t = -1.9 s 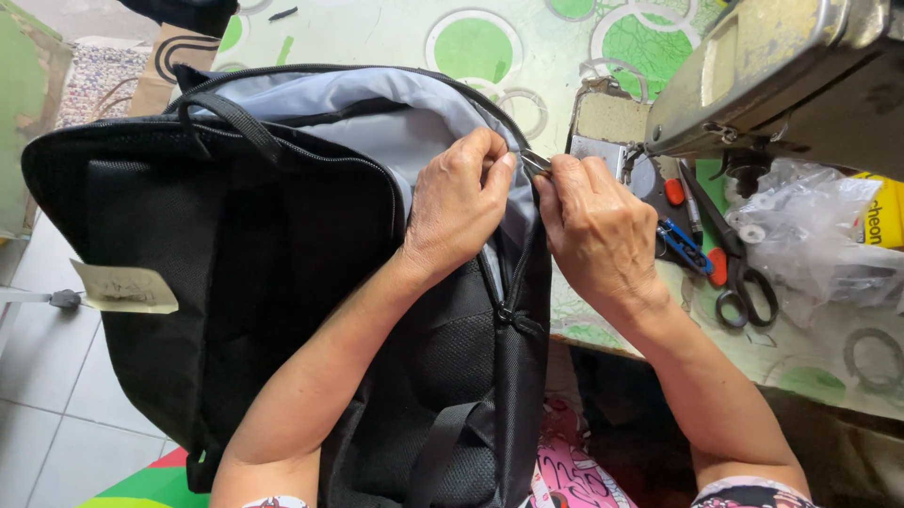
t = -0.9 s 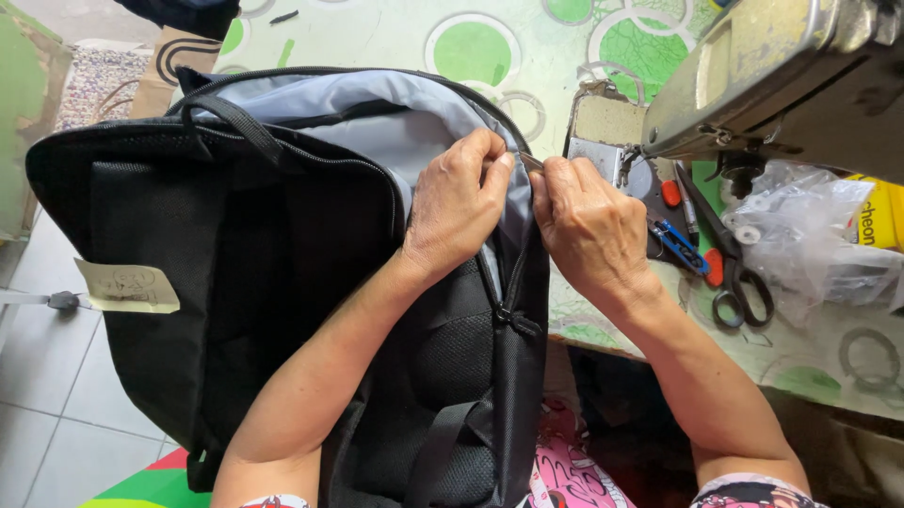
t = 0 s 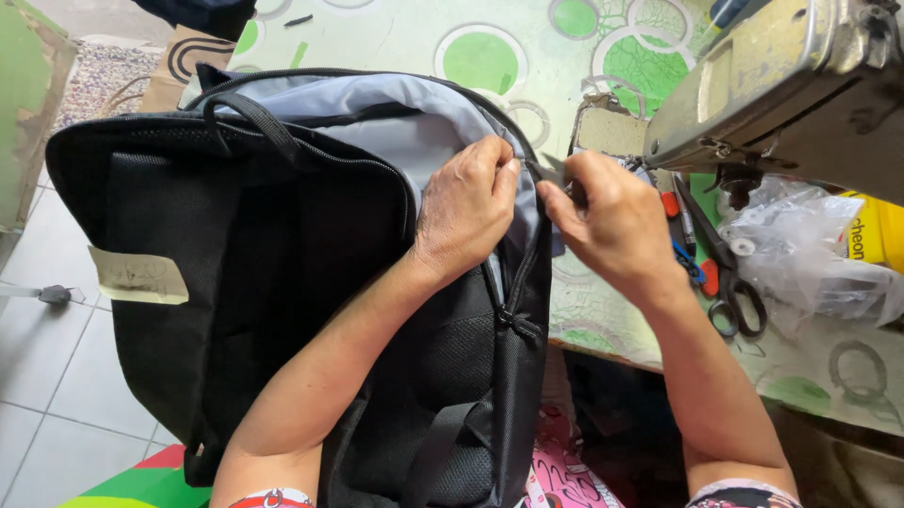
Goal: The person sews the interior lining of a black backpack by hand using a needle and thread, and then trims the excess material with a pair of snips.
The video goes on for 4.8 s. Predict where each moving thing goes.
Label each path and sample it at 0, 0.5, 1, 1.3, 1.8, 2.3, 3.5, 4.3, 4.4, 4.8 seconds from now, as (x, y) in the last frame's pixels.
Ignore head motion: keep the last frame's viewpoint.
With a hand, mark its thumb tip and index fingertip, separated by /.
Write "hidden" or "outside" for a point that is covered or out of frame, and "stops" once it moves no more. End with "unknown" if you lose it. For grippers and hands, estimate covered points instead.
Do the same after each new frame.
blue-handled thread snips: (555, 172) (564, 151) (568, 159) (546, 166) (547, 160) (545, 163) (565, 144) (535, 150) stops
left hand: (511, 163)/(507, 171) (512, 163)/(510, 167) (518, 158)/(509, 162) (516, 157)/(509, 162) (514, 159)/(510, 163) (515, 156)/(513, 161) (508, 145)/(503, 139) stops
right hand: (545, 187)/(571, 179) (545, 163)/(547, 146) (535, 167)/(565, 144) (544, 179)/(562, 177) (543, 175)/(561, 175) (539, 173)/(556, 184) (543, 153)/(559, 139) (527, 162)/(552, 159) stops

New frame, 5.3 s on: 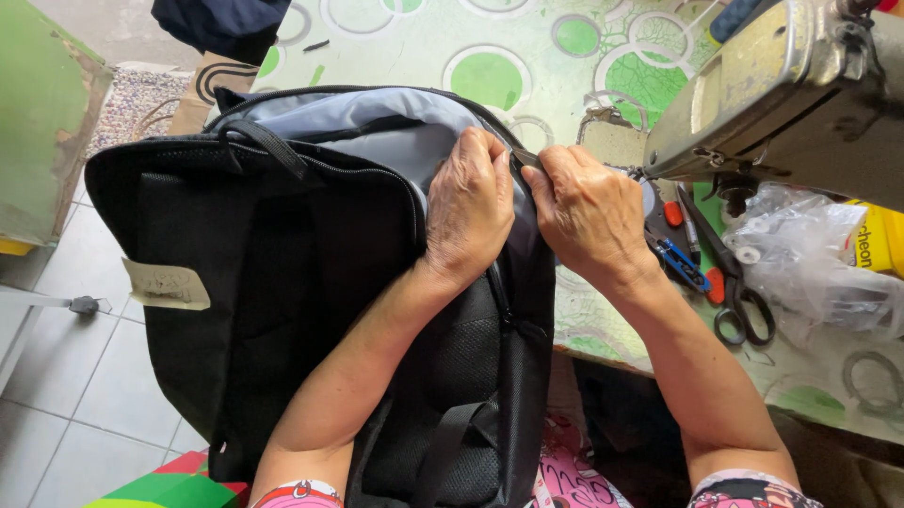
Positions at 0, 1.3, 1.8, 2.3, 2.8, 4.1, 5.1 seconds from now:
black backpack with grey lining: (340, 285) (344, 293) (343, 290) (344, 291) (344, 290) (352, 318) (355, 335)
blue-handled thread snips: (531, 159) (551, 141) (521, 146) (516, 144) (526, 142) (543, 104) (537, 138)
left hand: (504, 155)/(499, 156) (503, 144)/(492, 143) (494, 148)/(486, 146) (494, 149)/(488, 147) (492, 146)/(485, 146) (424, 175)/(415, 153) (426, 202)/(411, 187)
right hand: (527, 174)/(550, 178) (524, 149)/(551, 134) (522, 163)/(542, 158) (514, 157)/(535, 154) (521, 158)/(536, 149) (521, 128)/(527, 112) (510, 158)/(514, 146)

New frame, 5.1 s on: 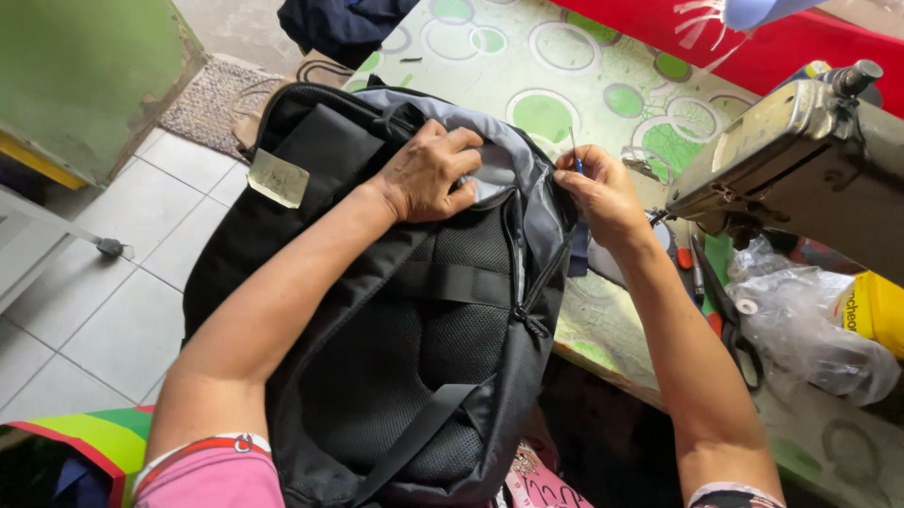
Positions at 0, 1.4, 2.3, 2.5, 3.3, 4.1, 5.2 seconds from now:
black backpack with grey lining: (384, 289) (389, 278) (394, 273) stops
blue-handled thread snips: (578, 159) (588, 173) (586, 183) (584, 187) (567, 184) (564, 183) (585, 175)
left hand: (476, 187)/(467, 172) (544, 172)/(525, 173) (546, 191)/(539, 190) (546, 191)/(539, 189) stops
right hand: (552, 171)/(557, 163) (560, 186)/(567, 170) (562, 189)/(576, 174) (566, 196)/(583, 190) (566, 197)/(580, 199) (558, 195)/(576, 200) (558, 184)/(578, 171)

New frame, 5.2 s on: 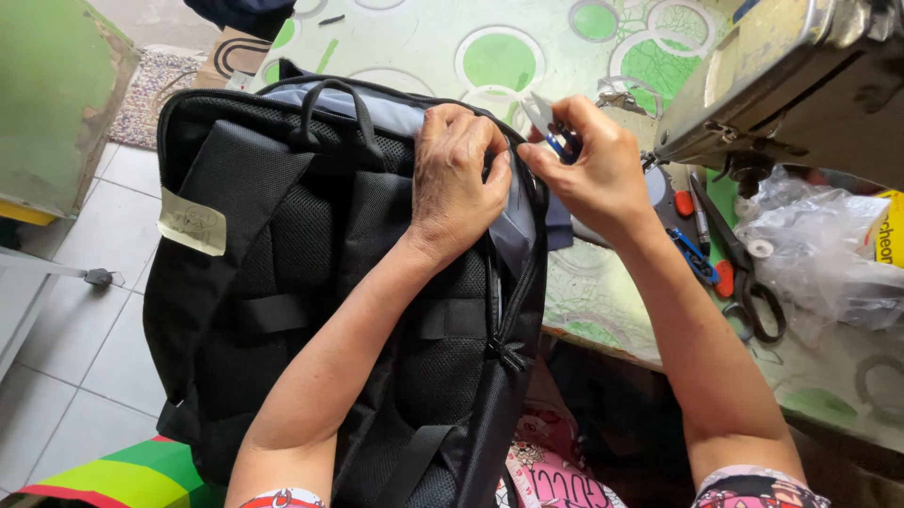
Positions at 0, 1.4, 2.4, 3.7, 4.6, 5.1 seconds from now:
black backpack with grey lining: (349, 289) (347, 293) (334, 298) (331, 308) (336, 299) (346, 293)
blue-handled thread snips: (551, 135) hidden hidden (555, 202) (563, 158) (571, 157)
left hand: (505, 158)/(497, 156) (465, 164)/(455, 129) (459, 157)/(445, 138) (452, 198)/(433, 181) (465, 186)/(457, 142) (472, 147)/(477, 135)
right hand: (521, 151)/(543, 132) (590, 155)/(583, 134) (479, 155)/(482, 152) (499, 167)/(503, 157) (578, 163)/(573, 131) (589, 177)/(587, 158)

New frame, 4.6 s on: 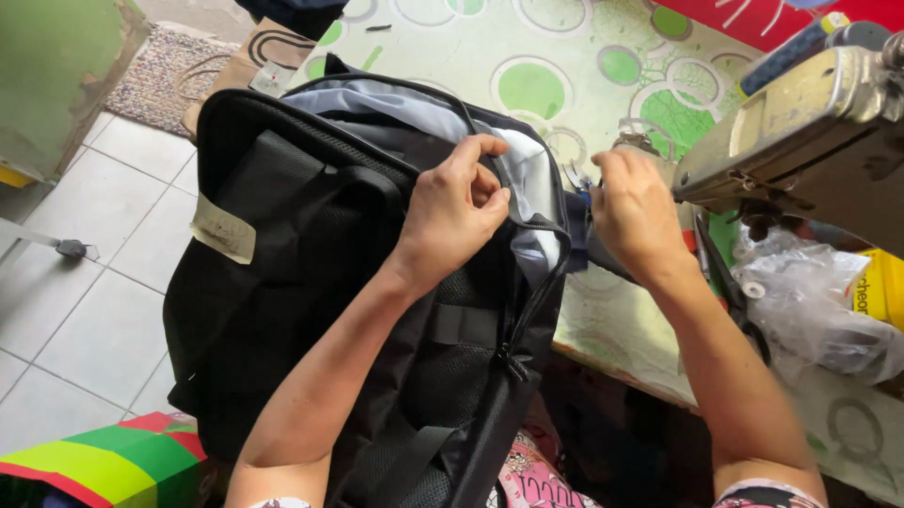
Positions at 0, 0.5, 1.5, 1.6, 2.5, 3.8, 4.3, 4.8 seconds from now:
black backpack with grey lining: (367, 289) (374, 285) (387, 288) (385, 289) (380, 293) (368, 302) stops
blue-handled thread snips: (585, 183) (589, 184) (537, 198) (536, 200) (544, 133) (570, 124) (577, 124) (578, 135)
left hand: (503, 196)/(503, 155) (513, 161)/(517, 151) (492, 181)/(486, 152) (521, 153)/(487, 136) (535, 104)/(522, 93) (510, 6)/(458, 19) (525, 161)/(511, 139) (503, 154)/(498, 147)
right hand: (598, 189)/(599, 159) (603, 204)/(604, 186) (525, 214)/(523, 212) (521, 215)/(531, 224) (533, 138)/(558, 170) (519, 153)/(544, 125) (540, 142)/(551, 118) (545, 149)/(553, 127)

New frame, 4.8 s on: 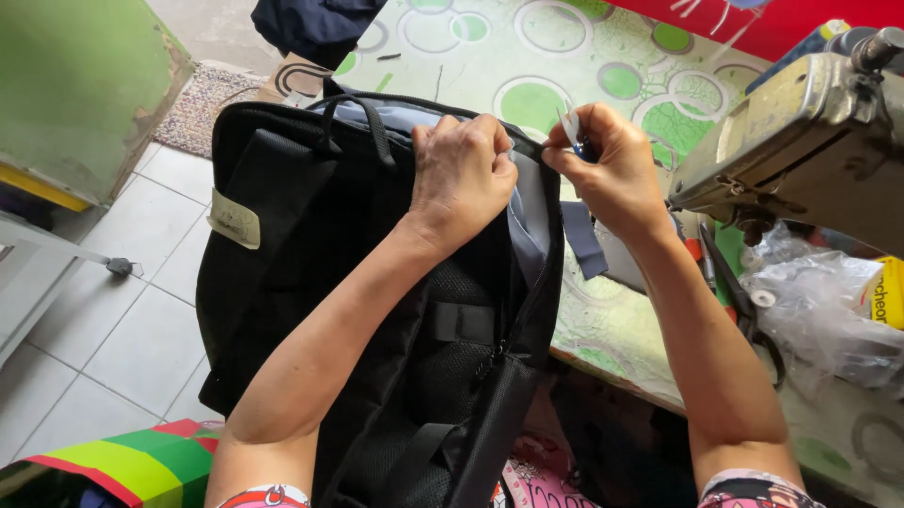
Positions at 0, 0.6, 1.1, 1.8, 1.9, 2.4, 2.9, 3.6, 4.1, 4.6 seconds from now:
blue-handled thread snips: (576, 140) (537, 150) (523, 151) (516, 151) (523, 141) (557, 109) (558, 95) (545, 108) (560, 119) (487, 139)
left hand: (507, 160)/(502, 153) (500, 154)/(495, 153) (503, 157)/(496, 156) (502, 158)/(496, 160) (501, 160)/(492, 161) (475, 157)/(466, 159) (479, 114)/(452, 89) (482, 139)/(460, 131) (469, 158)/(459, 156) (468, 152)/(458, 150)
right hand: (546, 154)/(553, 133) (526, 162)/(541, 145) (520, 164)/(536, 159) (517, 158)/(531, 166) (522, 153)/(535, 152) (538, 124)/(540, 114) (516, 117)/(533, 106) (513, 135)/(519, 113) (532, 138)/(551, 117) (493, 151)/(496, 141)

